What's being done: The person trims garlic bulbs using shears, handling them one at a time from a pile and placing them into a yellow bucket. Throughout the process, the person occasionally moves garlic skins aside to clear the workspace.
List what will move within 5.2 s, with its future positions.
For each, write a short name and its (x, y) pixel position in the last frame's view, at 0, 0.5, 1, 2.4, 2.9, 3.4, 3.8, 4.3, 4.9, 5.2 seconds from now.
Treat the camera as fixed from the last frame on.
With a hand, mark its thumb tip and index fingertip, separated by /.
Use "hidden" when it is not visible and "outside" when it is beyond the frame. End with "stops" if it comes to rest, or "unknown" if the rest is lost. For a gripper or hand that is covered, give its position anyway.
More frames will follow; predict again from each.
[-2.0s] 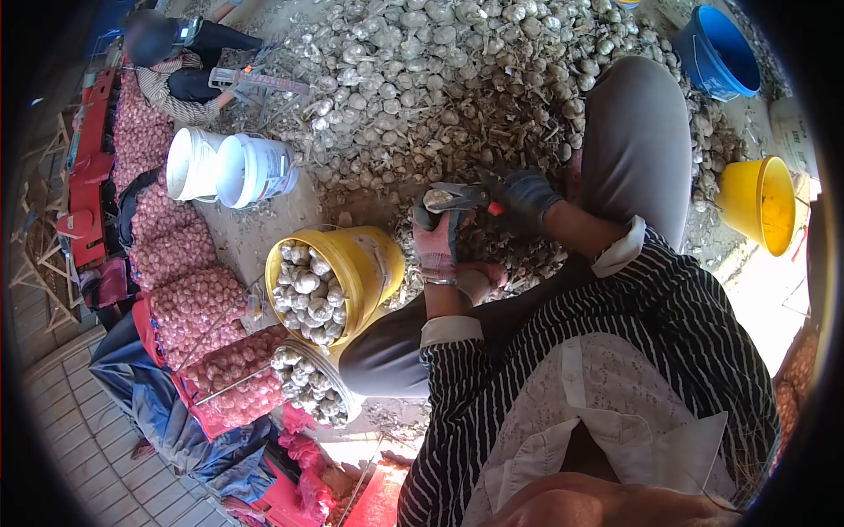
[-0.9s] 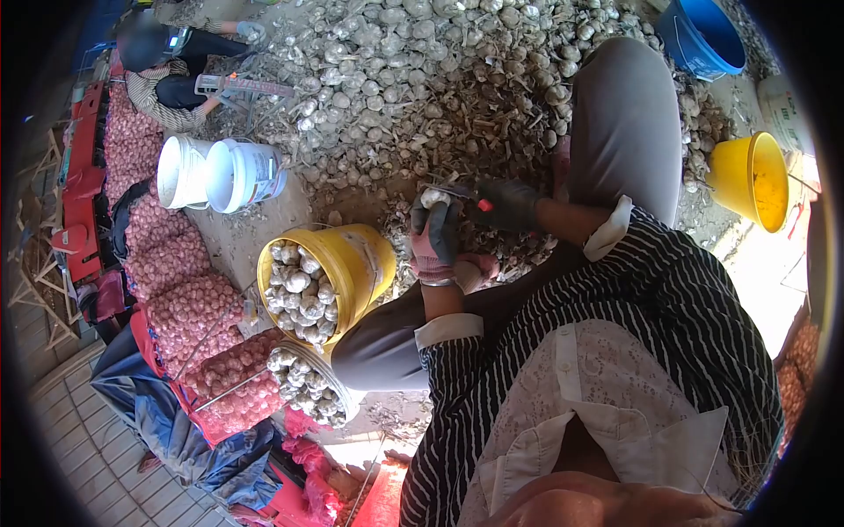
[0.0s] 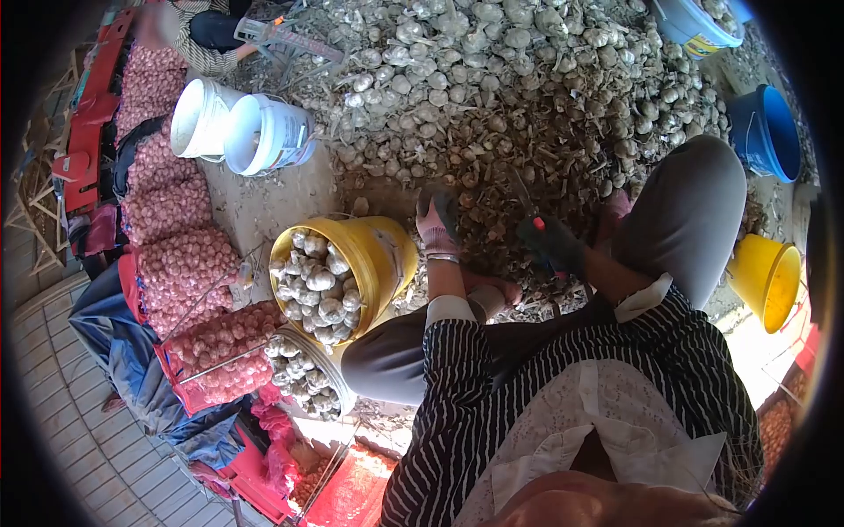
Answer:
red and blue handled shears: (534, 216) (534, 202) (529, 205) (587, 182) (558, 192) (546, 240) (543, 234) (528, 227) (543, 190) (545, 200)
garlic bulb: hidden (427, 112) (443, 142) hidden hidden hidden hidden hidden hidden hidden
garlic bulb: hidden hidden hidden hidden (504, 163) (499, 224) (500, 231) (367, 247) hidden hidden
left hand: (432, 193)/(434, 183) (440, 113)/(414, 117) (445, 147)/(437, 146) (570, 143)/(548, 128) (493, 154)/(507, 148) (518, 237)/(492, 205) (515, 245)/(492, 217) (383, 250)/(352, 234) (282, 245)/(257, 250) (428, 158)/(416, 136)
right hand: (519, 232)/(520, 231) (515, 213)/(518, 210) (514, 216)/(521, 207) (569, 188)/(568, 181) (556, 212)/(565, 177) (560, 265)/(561, 224) (559, 254)/(556, 234) (521, 241)/(529, 233) (529, 199)/(526, 211) (532, 204)/(530, 215)

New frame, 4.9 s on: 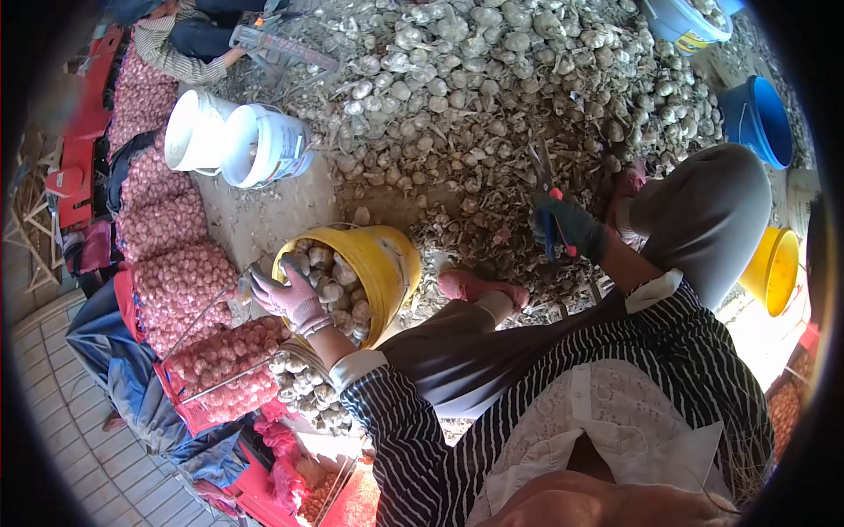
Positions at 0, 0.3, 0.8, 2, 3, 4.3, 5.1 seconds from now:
red and blue handled shears: (550, 191) (552, 201) (566, 186) (547, 244) (535, 249) (557, 200) (552, 193)
left hand: (287, 257)/(260, 263) (434, 163)/(422, 141) (495, 96)/(476, 91) (514, 241)/(491, 220) (466, 228)/(496, 218) (481, 163)/(470, 144) (492, 155)/(456, 153)
right hand: (537, 200)/(534, 213) (539, 205)/(537, 217) (548, 193)/(551, 203) (560, 265)/(561, 238) (531, 268)/(531, 250) (539, 204)/(545, 213) (548, 208)/(559, 184)

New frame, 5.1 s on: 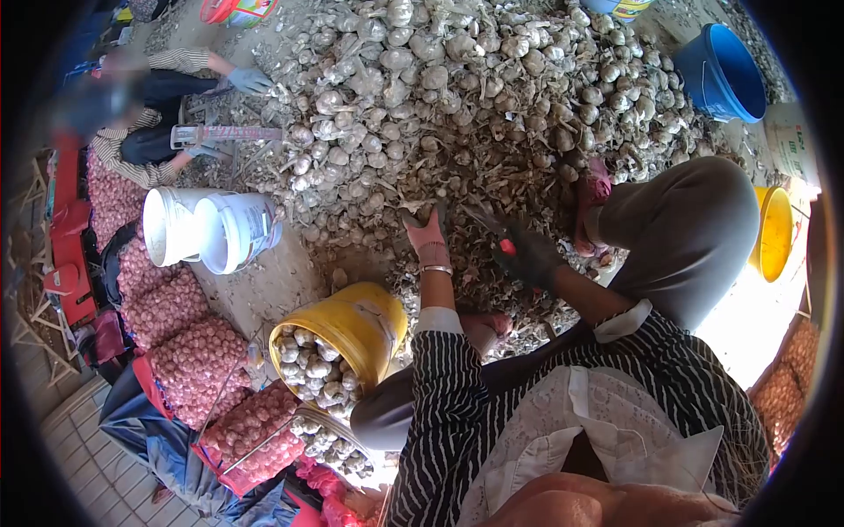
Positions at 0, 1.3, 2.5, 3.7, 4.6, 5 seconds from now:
red and blue handled shears: (501, 237) (492, 282) (502, 278) (493, 243) (485, 272) (493, 293)
garlic bulb: (423, 213) (440, 277) (391, 328) hidden hidden hidden
garlic bulb: hidden hidden hidden hidden (440, 256) (459, 284)
left hand: (438, 204)/(405, 207) (454, 283)/(427, 270) (403, 329)/(385, 322) (381, 152)/(382, 162) (453, 270)/(435, 243) (465, 296)/(465, 281)
right hand: (498, 255)/(508, 224) (502, 300)/(498, 259) (500, 297)/(510, 286) (480, 257)/(486, 263) (484, 294)/(486, 275) (493, 312)/(495, 292)

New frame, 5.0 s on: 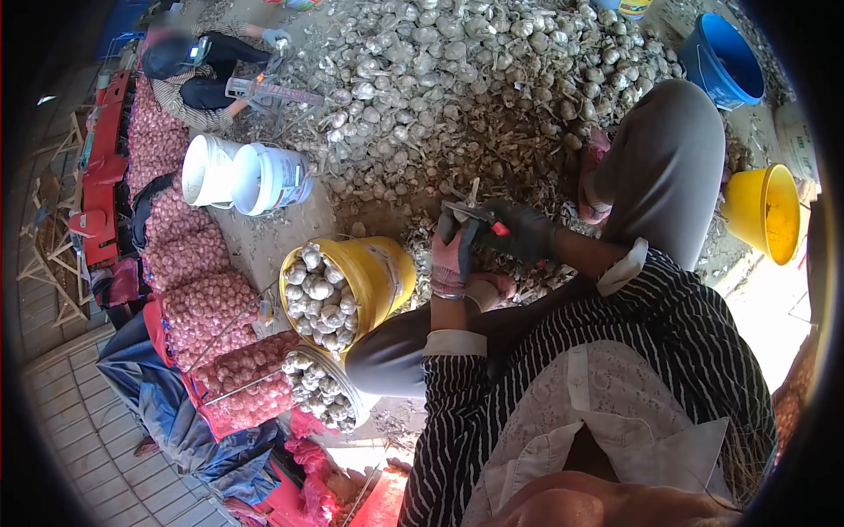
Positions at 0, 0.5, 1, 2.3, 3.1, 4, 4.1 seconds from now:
red and blue handled shears: (489, 219) (491, 229) (492, 226) (507, 173) (485, 175) (509, 200) (501, 202)
garlic bulb: (460, 212) (436, 220) (416, 231) hidden hidden hidden hidden
garlic bulb: hidden hidden hidden hidden (427, 166) (435, 208) (436, 208)
left hand: (465, 223)/(466, 211) (442, 222)/(427, 213) (425, 236)/(403, 224) (364, 170)/(347, 156) (429, 170)/(420, 162) (439, 214)/(440, 203) (442, 214)/(432, 200)
right hand: (488, 236)/(492, 221) (502, 247)/(498, 210) (494, 246)/(503, 240) (493, 180)/(491, 195) (485, 192)/(499, 175) (506, 226)/(511, 211) (506, 224)/(509, 201)

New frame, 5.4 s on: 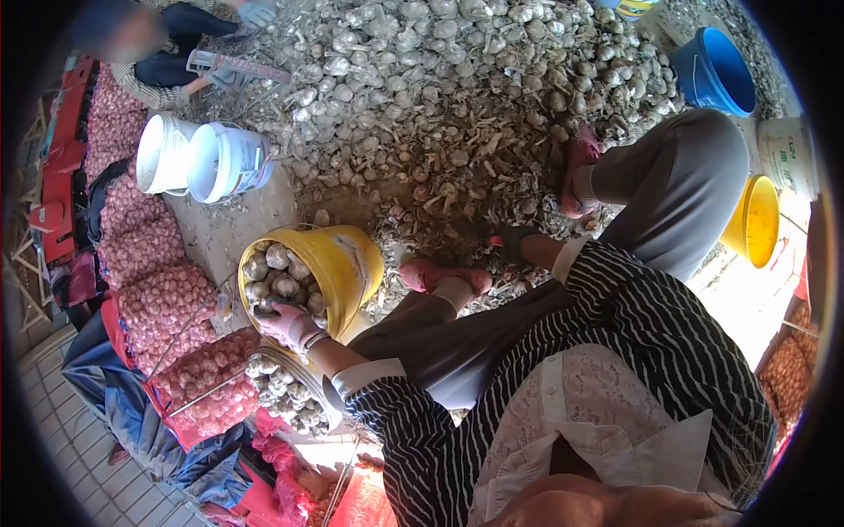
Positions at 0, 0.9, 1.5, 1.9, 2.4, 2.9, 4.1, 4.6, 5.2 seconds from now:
red and blue handled shears: (497, 240) (516, 191) (518, 165) (500, 156) (492, 185) (491, 208) (500, 195) (513, 164) (496, 161)
garlic bulb: hidden hidden hidden (406, 98) (440, 171) (437, 194) (354, 241) (249, 303) hidden
left hand: (271, 301)/(255, 311) (276, 276)/(261, 269) (408, 88)/(388, 87) (418, 94)/(403, 93) (450, 181)/(430, 165) (422, 192)/(450, 182) (376, 242)/(336, 231) (268, 295)/(237, 306) (425, 112)/(397, 103)
right hand: (502, 253)/(504, 242) (500, 194)/(500, 214) (500, 175)/(502, 188) (492, 173)/(496, 170) (497, 209)/(503, 183) (491, 232)/(493, 207) (494, 220)/(500, 211) (504, 170)/(496, 185) (486, 173)/(486, 180)

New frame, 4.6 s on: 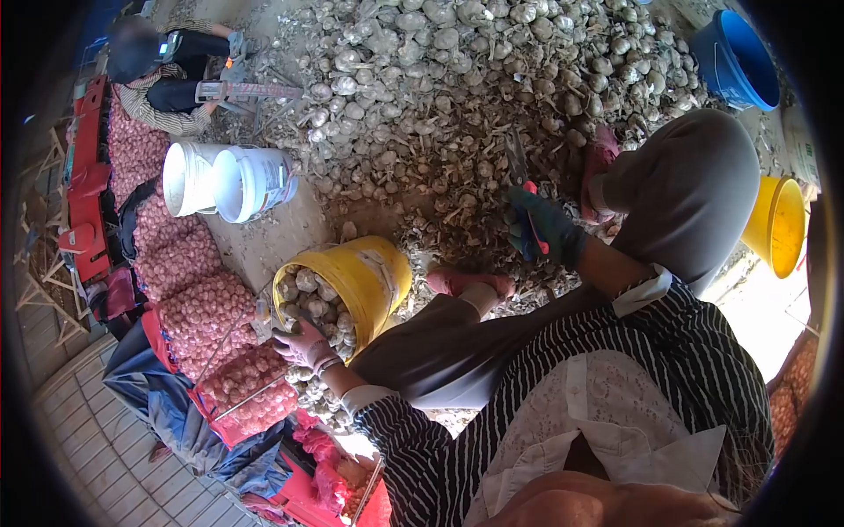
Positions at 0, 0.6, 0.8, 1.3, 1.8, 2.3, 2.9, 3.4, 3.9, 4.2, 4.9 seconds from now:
red and blue handled shears: (524, 186) (506, 185) (504, 191) (492, 215) (493, 251) (478, 267) (494, 231) (516, 199) (535, 178) (525, 183) (529, 187)
garlic bulb: hidden hidden (427, 136) (443, 206) (444, 246) (422, 258) (345, 313) hidden hidden hidden hidden
clump of dry garlic skins: hidden hidden hidden hidden hidden hidden hidden hidden (457, 170) (462, 172) (475, 163)
left hand: (301, 314)/(273, 325) (437, 125)/(409, 118) (433, 142)/(404, 141) (432, 208)/(442, 197) (477, 250)/(472, 234) (449, 268)/(447, 259) (346, 318)/(346, 306) (283, 350)/(279, 350) (482, 178)/(462, 160) (475, 170)/(460, 164) (496, 175)/(476, 158)
right hand: (514, 193)/(507, 208) (494, 200)/(496, 205) (491, 206)/(495, 211) (504, 239)/(506, 193) (502, 275)/(505, 240) (483, 291)/(478, 258) (481, 242)/(489, 261) (509, 191)/(496, 206) (520, 180)/(517, 194) (509, 193)/(511, 200) (507, 196)/(509, 204)

